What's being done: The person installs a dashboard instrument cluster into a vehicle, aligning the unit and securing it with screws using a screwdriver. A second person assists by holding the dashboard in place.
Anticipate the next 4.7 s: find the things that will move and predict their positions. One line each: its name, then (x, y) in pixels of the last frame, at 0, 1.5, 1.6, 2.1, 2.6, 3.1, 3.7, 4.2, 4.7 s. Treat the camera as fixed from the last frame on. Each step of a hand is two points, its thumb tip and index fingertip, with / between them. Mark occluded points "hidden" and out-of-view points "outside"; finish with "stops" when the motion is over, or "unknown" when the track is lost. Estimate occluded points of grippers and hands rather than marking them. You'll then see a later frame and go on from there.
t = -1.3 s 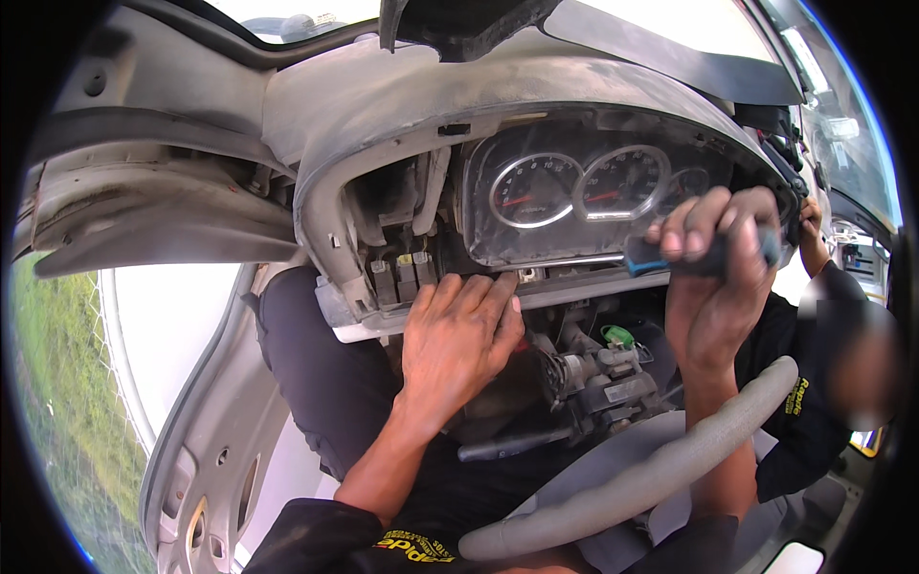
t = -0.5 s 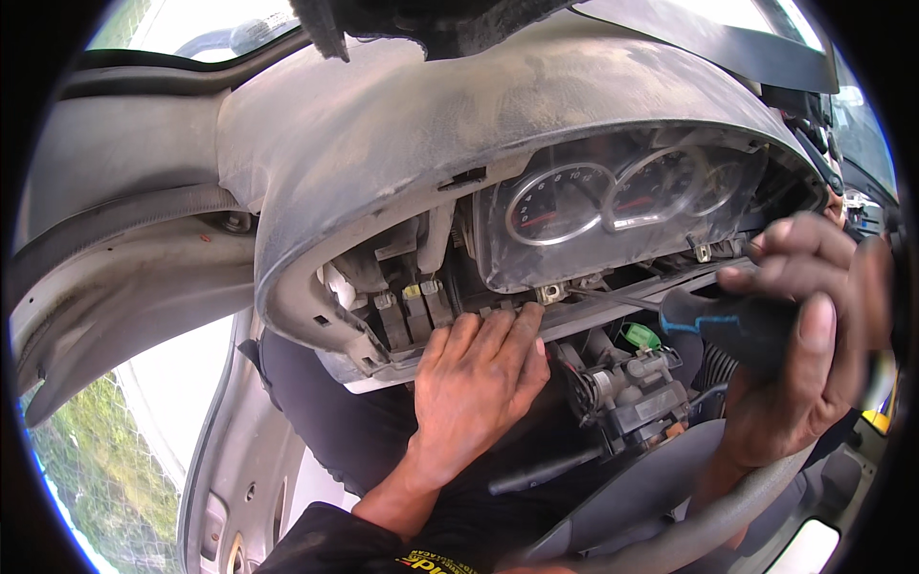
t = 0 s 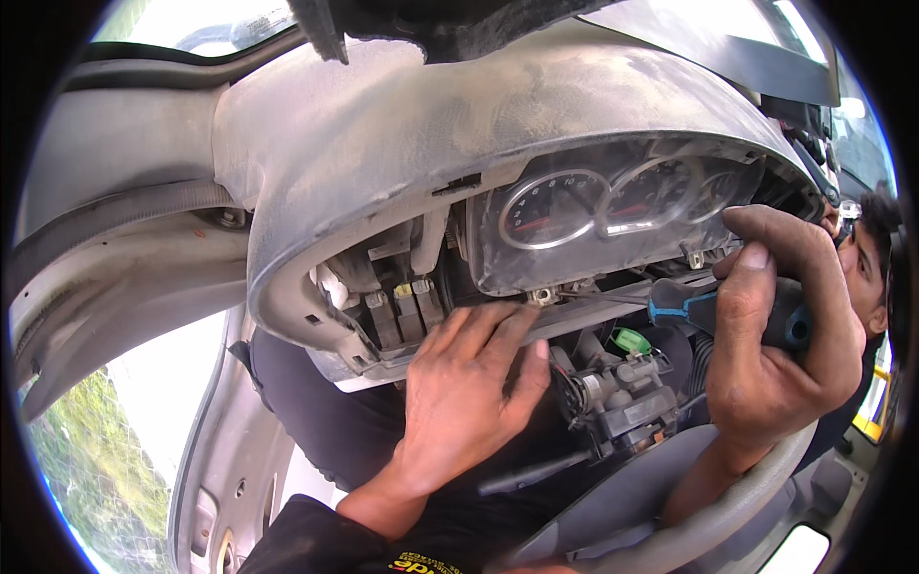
screwdriver with black and blue handle: (675, 306) (746, 334) (739, 345) (751, 339) (781, 304) (807, 269) (839, 254) (823, 246) (812, 247)
left hand: (546, 346)/(546, 308) (735, 264)/(747, 282) (736, 276)/(743, 292) (772, 294)/(725, 304) (780, 333)/(727, 329) (808, 282)/(762, 284) (831, 267)/(788, 271) (810, 274)/(777, 264) (789, 261)/(777, 245)
right hand: (768, 266)/(746, 229) (820, 282)/(789, 207) (805, 296)/(779, 228) (782, 292)/(773, 245) (767, 298)/(748, 279) (809, 236)/(797, 172) (853, 224)/(841, 224) (858, 215)/(841, 225) (847, 211)/(825, 225)

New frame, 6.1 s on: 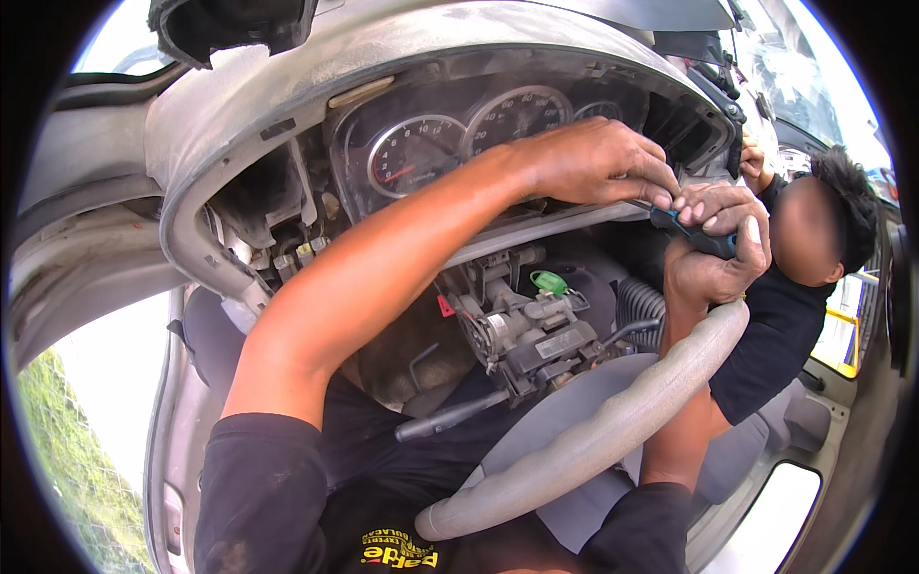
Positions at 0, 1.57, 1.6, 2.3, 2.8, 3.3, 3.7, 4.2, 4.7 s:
screwdriver with black and blue handle: (672, 222) (637, 177) (637, 175) (637, 151) (641, 172) (640, 164) (642, 201) (691, 209) (650, 195)
left hand: (660, 217)/(671, 197) (630, 201)/(614, 176) (631, 201)/(613, 175) (623, 171)/(609, 158) (604, 168)/(609, 158) (626, 191)/(594, 167) (611, 196)/(620, 181) (631, 150)/(646, 155) (316, 252)/(325, 230)
right hand: (744, 224)/(712, 225) (688, 126)/(667, 159) (689, 124)/(667, 157) (680, 92)/(650, 115) (709, 116)/(678, 141) (695, 106)/(668, 138) (673, 172)/(649, 193) (774, 199)/(744, 208) (759, 165)/(735, 181)

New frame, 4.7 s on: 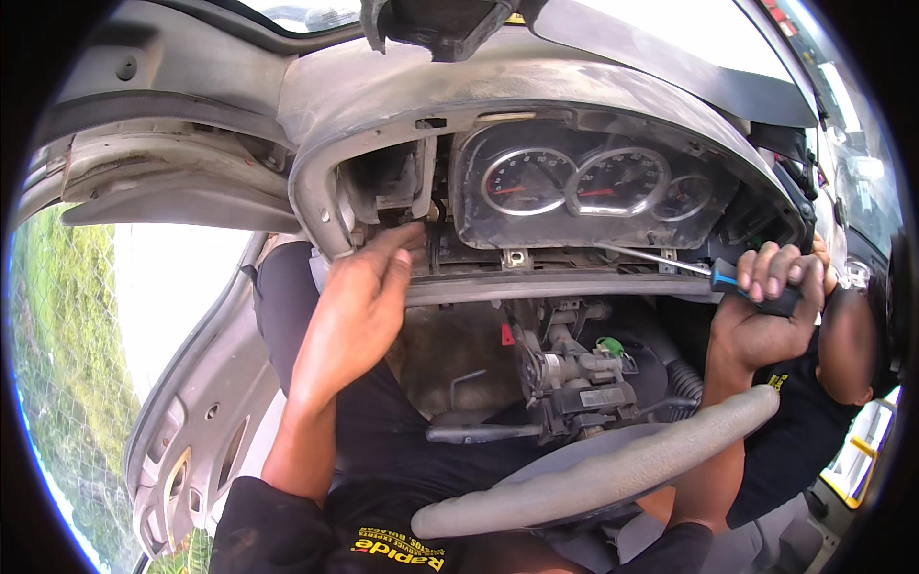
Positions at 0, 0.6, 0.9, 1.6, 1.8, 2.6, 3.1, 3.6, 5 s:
screwdriver with black and blue handle: (718, 276) (603, 242) (591, 251) (759, 295) (741, 289) (716, 250) (715, 237) (700, 279) (671, 539)
instrument cluster with three dials: (596, 187) (594, 177) (597, 177) (613, 185) (612, 186) (607, 190) (604, 185) (605, 179) (609, 163)
left hand: (418, 244)/(430, 228) (494, 206)/(457, 234) (502, 192)/(464, 196) (504, 188)/(459, 168) (507, 187)/(455, 166) (495, 188)/(450, 167) (495, 188)/(443, 166) (495, 189)/(446, 179) (618, 269)/(615, 233)
right hand: (816, 264)/(793, 276) (683, 195)/(676, 230) (676, 215)/(670, 245) (828, 290)/(809, 296) (813, 285)/(793, 296) (769, 208)/(760, 230) (767, 189)/(759, 208) (748, 274)/(732, 283) (688, 564)/(678, 560)

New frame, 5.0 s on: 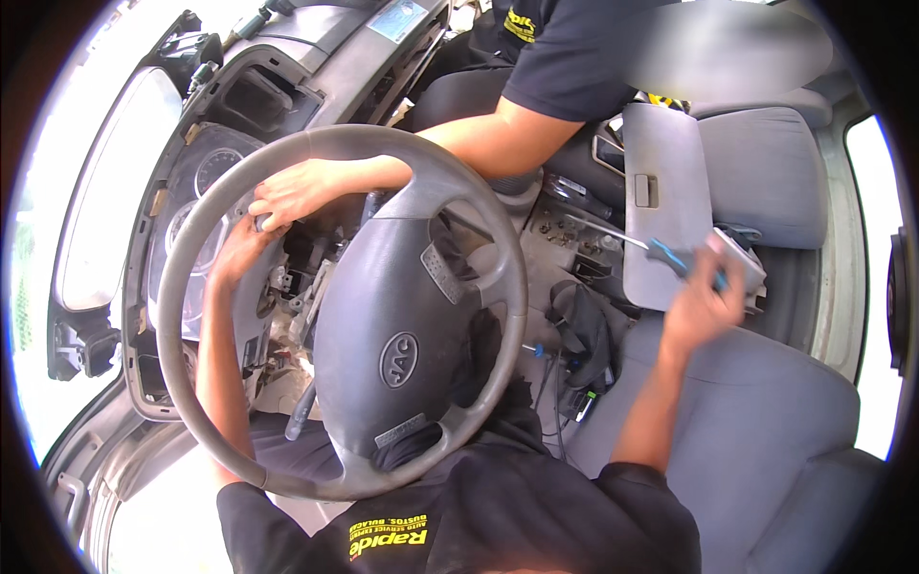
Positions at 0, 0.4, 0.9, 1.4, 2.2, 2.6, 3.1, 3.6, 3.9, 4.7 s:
instrument cluster with three dials: (198, 230) (212, 232) (219, 225) (219, 235) (224, 228) (240, 220) (207, 245) (211, 240) (210, 241) (214, 232)
left hand: (288, 224)/(279, 209) (301, 219)/(300, 201) (304, 219)/(310, 208) (295, 222)/(305, 216) (303, 220)/(292, 186) (307, 223)/(298, 187) (239, 265)/(231, 249) (161, 317)/(158, 322) (151, 308)/(165, 304) (178, 293)/(161, 296)
right hand: (716, 244)/(708, 253) (621, 207)/(631, 202) (336, 103)/(356, 100) (306, 104)/(323, 117) (325, 109)/(336, 116) (250, 209)/(265, 174) (244, 126)/(272, 96) (226, 123)/(241, 102) (218, 128)/(243, 107) (239, 104)/(259, 106)

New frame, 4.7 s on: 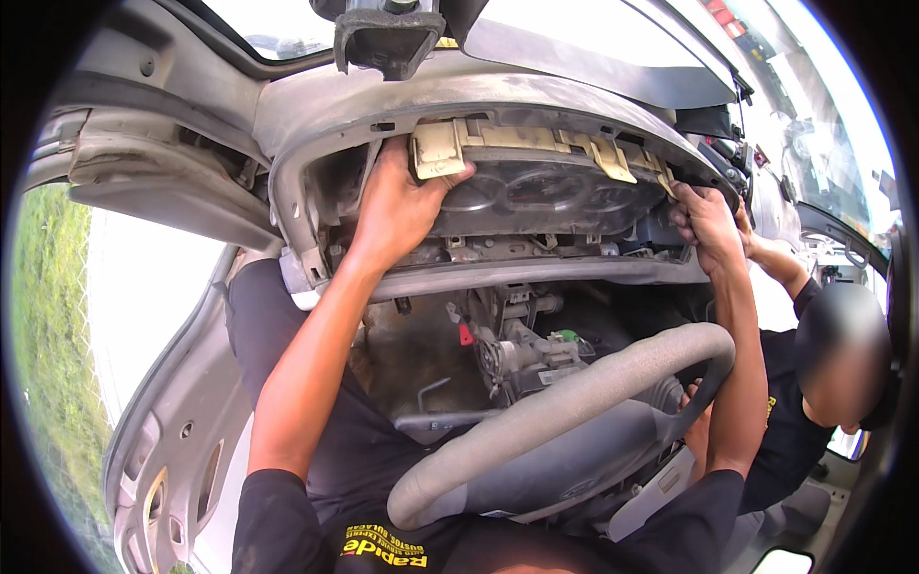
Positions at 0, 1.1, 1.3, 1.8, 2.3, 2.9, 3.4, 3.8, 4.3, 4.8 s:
instrument cluster with three dials: (538, 184) (543, 205) (547, 196) (515, 190) (503, 189) (517, 201) (516, 199) (505, 199) (533, 210) (526, 230)
left hand: (473, 170)/(437, 126) (454, 231)/(449, 219) (443, 232)/(451, 206) (423, 126)/(417, 131) (443, 138)/(451, 144) (444, 150)/(444, 145) (441, 150)/(442, 152) (425, 145)/(421, 140) (414, 170)/(426, 179) (384, 188)/(397, 189)
right hand: (673, 180)/(671, 200) (675, 226)/(686, 248) (677, 215)/(678, 191) (630, 210)/(603, 153) (636, 206)/(596, 148) (649, 225)/(607, 161) (642, 223)/(603, 157) (598, 222)/(586, 156) (619, 233)/(608, 172) (603, 230)/(584, 180)

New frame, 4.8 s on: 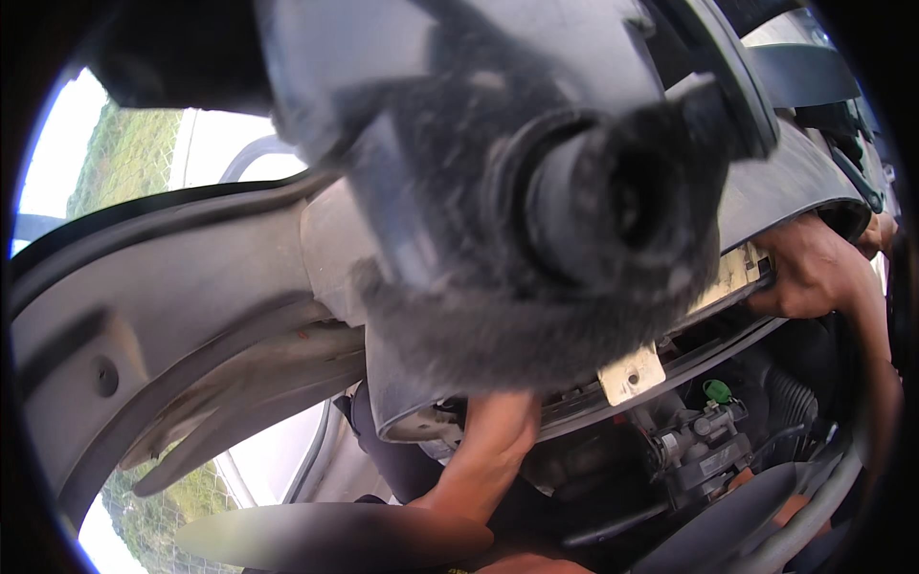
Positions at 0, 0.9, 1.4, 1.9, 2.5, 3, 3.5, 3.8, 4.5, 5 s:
instrument cluster with three dials: (689, 316) (643, 254) (578, 218) (637, 232) (643, 234) (625, 235) stops
left hand: (522, 309)/(530, 288) (520, 217)/(523, 209) (456, 176)/(465, 177) (521, 183)/(533, 187) (525, 192)/(534, 191) (499, 195)/(510, 195) (516, 191)/(536, 190) (505, 185)/(523, 191) (509, 183)/(524, 194) (525, 173)/(538, 182)
right hand: (767, 301)/(740, 232) (732, 293)/(688, 195) (697, 290)/(642, 179) (721, 282)/(681, 192) (721, 283)/(679, 191) (716, 280)/(671, 186) (721, 283)/(680, 189) stops

